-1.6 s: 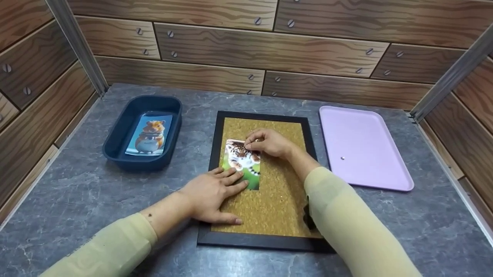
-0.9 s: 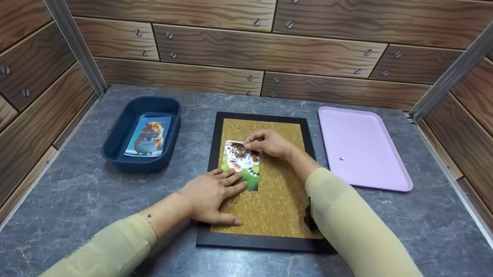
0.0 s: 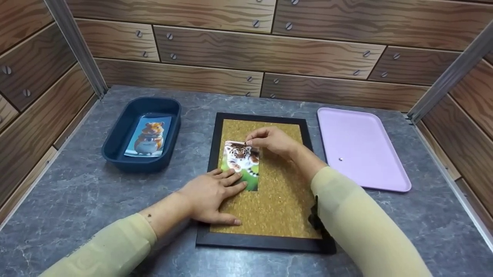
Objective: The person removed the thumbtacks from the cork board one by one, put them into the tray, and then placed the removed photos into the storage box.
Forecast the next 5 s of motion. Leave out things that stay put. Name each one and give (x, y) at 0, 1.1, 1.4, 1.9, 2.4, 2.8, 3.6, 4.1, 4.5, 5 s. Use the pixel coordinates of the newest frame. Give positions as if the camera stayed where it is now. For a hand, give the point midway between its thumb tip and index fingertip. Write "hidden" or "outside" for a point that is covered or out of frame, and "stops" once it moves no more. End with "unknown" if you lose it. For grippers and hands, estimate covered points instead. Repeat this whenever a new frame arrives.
small metal thumbtack: (246, 143) (255, 136) (263, 133) (276, 128) (291, 125) (305, 123) (328, 123) (338, 126) (342, 130) (345, 140)
right hand: (254, 147) (264, 139) (270, 137) (284, 132) (298, 128) (310, 127) (333, 129) (342, 132) (346, 135) (349, 144)

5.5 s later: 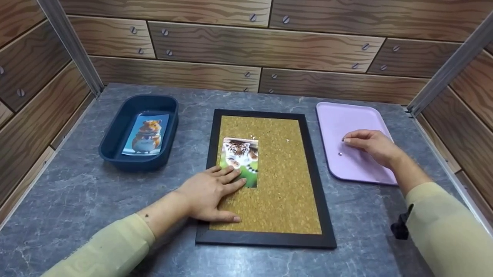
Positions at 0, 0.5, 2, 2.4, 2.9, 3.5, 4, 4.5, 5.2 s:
small metal thumbtack: (343, 141) (342, 146) (338, 150) stops
right hand: (347, 144) (345, 148) (347, 137) (339, 129) (319, 121) (293, 120) (276, 126) (268, 131) (265, 141)

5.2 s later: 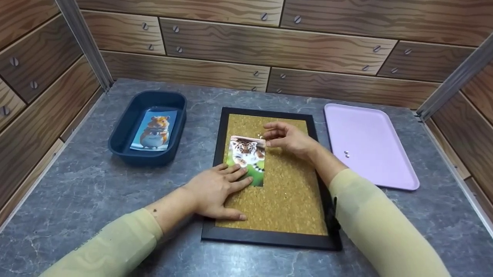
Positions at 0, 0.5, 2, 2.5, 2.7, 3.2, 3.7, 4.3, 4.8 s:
right hand: (272, 140) (271, 144) (271, 145) (271, 144) (271, 144) (270, 144) (270, 143) (266, 151) (267, 153)

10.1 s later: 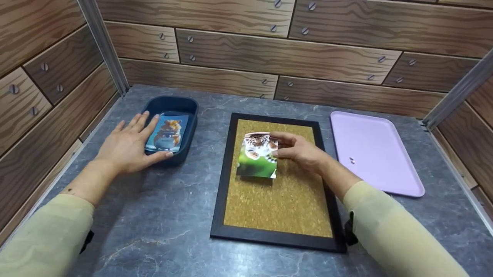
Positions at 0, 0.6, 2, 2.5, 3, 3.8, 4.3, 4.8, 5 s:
tiger cub photo: (258, 155) (256, 150) (242, 125) (232, 116) (216, 110) (189, 119) (179, 123) (172, 127) (170, 128)
left hand: (175, 138) (159, 139) unknown
right hand: (278, 149) (277, 143) (265, 119) (255, 110) (241, 105) (215, 114) (206, 120) (197, 125) (195, 126)

